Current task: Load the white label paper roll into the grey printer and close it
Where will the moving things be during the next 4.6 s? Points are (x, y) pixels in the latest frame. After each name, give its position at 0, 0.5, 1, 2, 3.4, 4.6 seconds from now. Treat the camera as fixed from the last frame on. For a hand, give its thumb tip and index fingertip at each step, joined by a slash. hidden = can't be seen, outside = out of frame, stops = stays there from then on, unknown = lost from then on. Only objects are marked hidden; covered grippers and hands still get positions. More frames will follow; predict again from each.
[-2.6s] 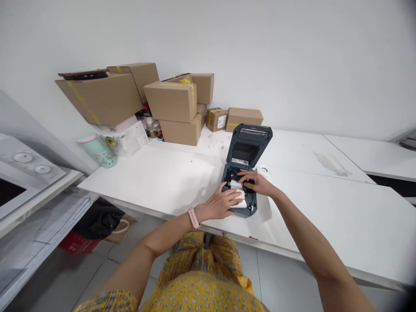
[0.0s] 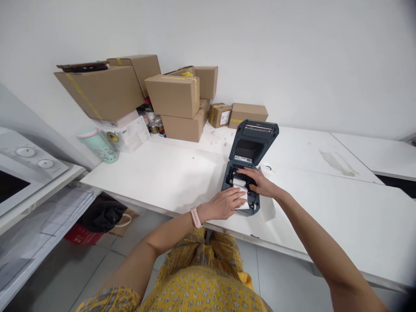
grey label printer: (246, 172) (246, 172) (246, 172) (245, 172) (242, 184) (241, 185)
left hand: (237, 212)/(245, 203) (238, 209)/(245, 202) (238, 208)/(246, 203) (239, 215)/(244, 215) (237, 193)/(236, 180) (242, 212)/(238, 226)
right hand: (252, 186)/(237, 172) (252, 186)/(235, 177) (251, 186)/(235, 176) (286, 117)/(275, 118) (254, 196)/(255, 187) (254, 202)/(246, 192)

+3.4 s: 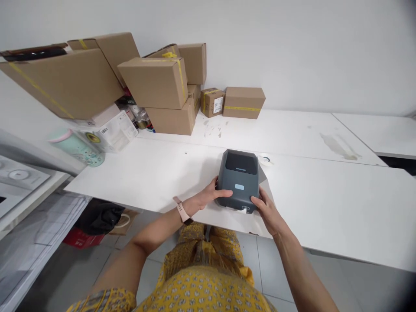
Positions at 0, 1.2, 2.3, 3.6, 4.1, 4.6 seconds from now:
grey label printer: (238, 181) (237, 184) (241, 179) (242, 171) (241, 178) (240, 179)
left hand: (232, 193)/(231, 177) (239, 214)/(235, 227) (220, 175)/(222, 168) (229, 159)/(225, 149) (230, 177)/(227, 162) (225, 179)/(224, 165)
right hand: (251, 194)/(252, 182) (251, 202)/(242, 191) unknown

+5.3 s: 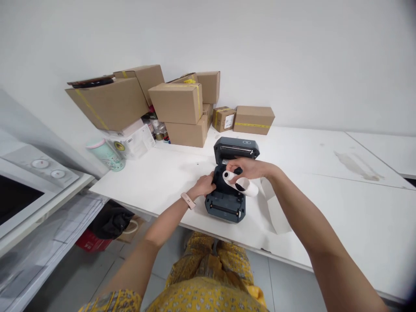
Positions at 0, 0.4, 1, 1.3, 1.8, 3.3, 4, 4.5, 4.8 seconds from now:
grey label printer: (229, 184) (228, 183) (227, 176) stops
small white label roll: (231, 178) (227, 181) (232, 149) (235, 162) (254, 183) hidden hidden hidden (247, 184)
large white label roll: (274, 178) (274, 178) (274, 178) (274, 178) (274, 178) (246, 179) (225, 182) stops
left hand: (213, 185)/(217, 175) (213, 186)/(215, 166) (211, 187)/(213, 163) (212, 187)/(214, 163) (212, 187)/(216, 164) (211, 187)/(216, 166) stops
right hand: (230, 183)/(230, 175) (228, 186)/(228, 178) (234, 154)/(234, 148) (241, 170)/(236, 164) (255, 185)/(250, 180) (250, 192)/(242, 176) (223, 193)/(222, 181) (221, 191)/(220, 177) (215, 189)/(209, 188)

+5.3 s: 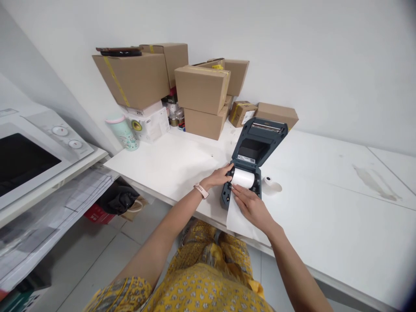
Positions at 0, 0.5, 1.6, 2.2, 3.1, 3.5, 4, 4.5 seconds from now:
grey label printer: (247, 170) (247, 170) (247, 171) (248, 170) (251, 178) (250, 185) stops
left hand: (230, 179)/(233, 164) (230, 178)/(234, 164) (230, 178)/(234, 164) (232, 180)/(233, 165) (270, 143)/(272, 137) (244, 209)/(250, 197) (239, 185)/(220, 168) (242, 192)/(239, 180)
right hand: (236, 198)/(230, 190) (231, 203)/(227, 192) (228, 208)/(227, 193) (224, 210)/(227, 194) (226, 215)/(227, 200) (241, 235)/(238, 228) (273, 201)/(271, 191) (260, 199)/(262, 191)

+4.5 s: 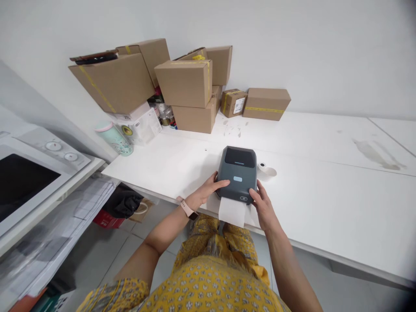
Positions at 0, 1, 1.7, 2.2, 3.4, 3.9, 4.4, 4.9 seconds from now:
grey label printer: (237, 175) (237, 174) (236, 175) (236, 175) (237, 176) (239, 174) (240, 162) (240, 161)
left hand: (230, 182)/(230, 171) (228, 184)/(220, 171) (227, 210)/(226, 212) (235, 214)/(233, 220) (220, 188)/(215, 176) (215, 180)/(217, 169) (222, 172)/(219, 163) (225, 173)/(222, 168)
right hand: (250, 187)/(255, 178) (250, 189)/(259, 173) (247, 189)/(238, 180) (243, 189)/(237, 180) (256, 194)/(259, 179) (256, 188)/(261, 170) (265, 110)/(272, 105) (245, 149)/(249, 139)

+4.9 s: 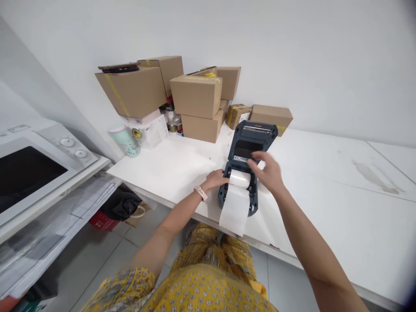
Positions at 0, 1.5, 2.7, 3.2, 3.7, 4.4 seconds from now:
small white label roll: (265, 179) (265, 179) (267, 182) (238, 183) (239, 182) (238, 187)
large white label roll: (240, 179) (268, 197) hidden (265, 197) stops
left hand: (228, 181)/(226, 176) (227, 182)/(226, 181) (226, 181)/(227, 181) (228, 180)/(223, 169) (227, 178)/(232, 177) (226, 179)/(233, 185)
right hand: (251, 160)/(254, 151) (266, 205)/(269, 189) (269, 179)/(261, 182) (241, 186)/(235, 184) (238, 185)/(236, 182) (244, 196)/(233, 192)

